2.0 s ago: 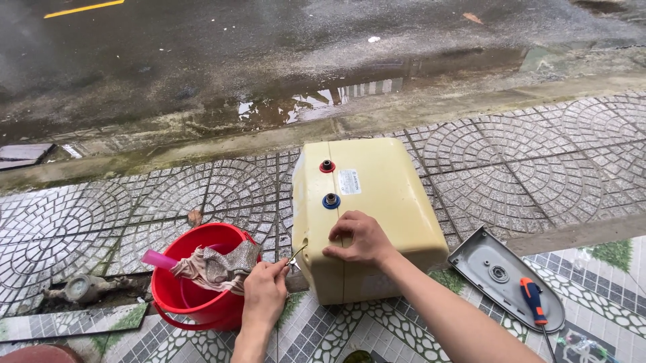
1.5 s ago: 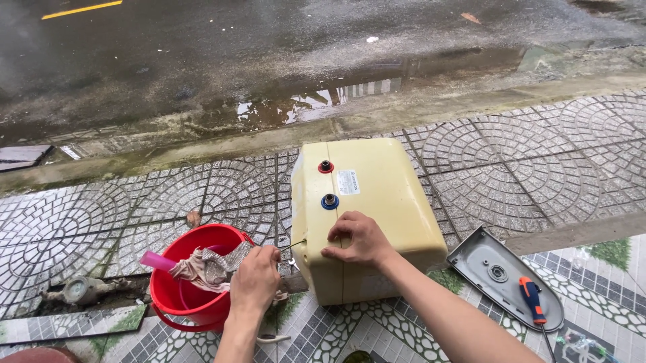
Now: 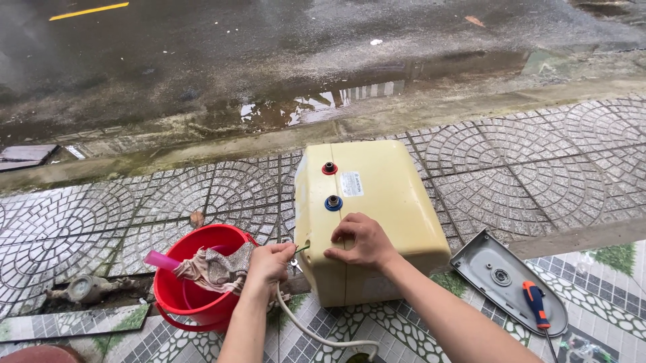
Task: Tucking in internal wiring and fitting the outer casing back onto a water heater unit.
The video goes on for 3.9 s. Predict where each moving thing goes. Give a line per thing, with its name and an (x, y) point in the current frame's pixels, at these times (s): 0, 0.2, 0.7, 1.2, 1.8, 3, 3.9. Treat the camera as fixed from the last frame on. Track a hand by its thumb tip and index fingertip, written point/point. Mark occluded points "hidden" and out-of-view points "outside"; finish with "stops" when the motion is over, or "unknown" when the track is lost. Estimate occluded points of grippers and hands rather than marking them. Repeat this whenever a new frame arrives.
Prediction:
white power cable with yellow wire end: (291, 317) (290, 321) (286, 322) (292, 326) (284, 329) (290, 319) (243, 287)
left hand: (297, 248)/(294, 246) (301, 250)/(300, 248) (296, 251)/(299, 248) (299, 253)/(301, 248) (296, 257)/(301, 250) (302, 253)/(306, 250) (305, 159)/(303, 153)

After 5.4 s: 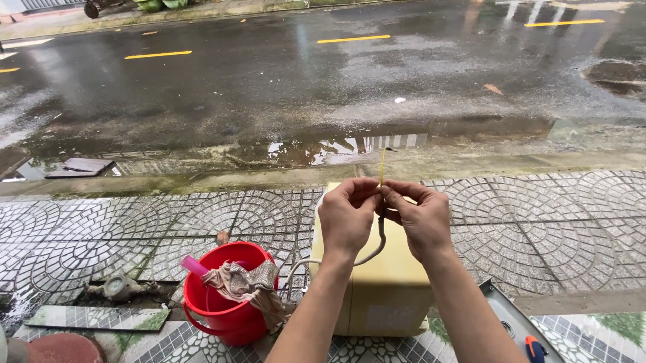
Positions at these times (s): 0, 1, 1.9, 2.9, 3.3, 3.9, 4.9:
white power cable with yellow wire end: (376, 252) (382, 275) (382, 268) (401, 279) (394, 274) (415, 283) (384, 268)
left hand: (379, 197)/(377, 182) (384, 185)/(361, 178) (372, 186)/(384, 180) (372, 190)/(367, 180) (375, 189)/(377, 184) (370, 191)/(375, 192) (372, 192)/(373, 185)
right hand: (377, 186)/(381, 182) (386, 186)/(386, 178) (382, 192)/(382, 176) (378, 193)/(377, 186) (380, 193)/(380, 186) (379, 207)/(374, 194) (383, 198)/(378, 186)

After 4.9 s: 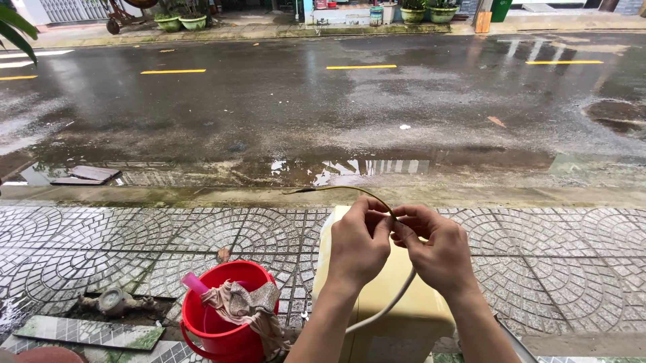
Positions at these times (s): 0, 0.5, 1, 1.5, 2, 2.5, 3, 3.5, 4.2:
white power cable with yellow wire end: (397, 298) (398, 305) (415, 314) (398, 297) (400, 307) (401, 307) (402, 306) (402, 307) (396, 304)
left hand: (386, 219)/(387, 212) (389, 215)/(387, 211) (394, 221)/(389, 215) (384, 221)/(379, 212) (397, 222)/(386, 216) (394, 215)/(388, 214) (394, 215)/(402, 226) (392, 214)/(400, 227) (384, 211)/(385, 231)
right hand: (397, 225)/(392, 214) (402, 217)/(393, 208) (407, 220)/(391, 208) (392, 228)/(382, 209) (392, 225)/(392, 217) (394, 231)/(397, 221) (391, 234)/(395, 226) (388, 237)/(393, 228) (387, 233)/(388, 223)

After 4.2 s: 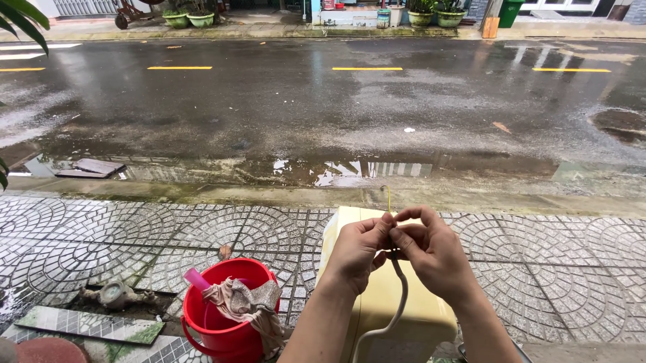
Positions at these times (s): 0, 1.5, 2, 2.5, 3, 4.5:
white power cable with yellow wire end: (401, 307) (409, 309) (407, 306) (284, 262) (339, 237) (295, 361)
left hand: (391, 213)/(392, 233) (396, 211)/(403, 230) (400, 211)/(407, 214) (279, 168)/(304, 167) (321, 237)/(327, 236) (305, 290)/(309, 296)
right hand: (393, 235)/(394, 225) (405, 225)/(411, 226) (404, 225)/(398, 220) (404, 223)/(396, 212) (366, 275)/(368, 253) (375, 318)/(363, 282)

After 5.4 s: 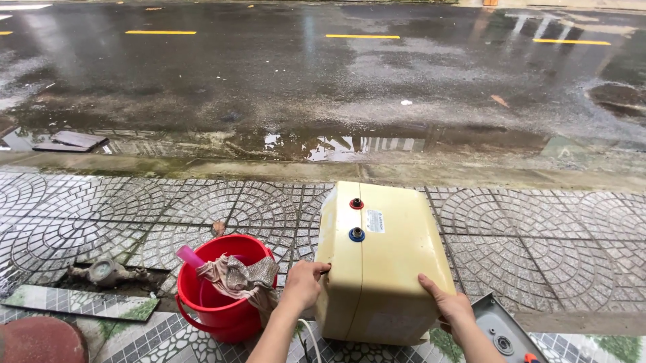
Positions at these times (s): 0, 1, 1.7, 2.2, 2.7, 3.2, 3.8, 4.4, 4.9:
left hand: (310, 282)/(327, 267) (321, 270)/(328, 269) (324, 269)/(328, 273) (321, 273)/(326, 269) (323, 268)/(326, 271) (322, 271)/(327, 269) stops

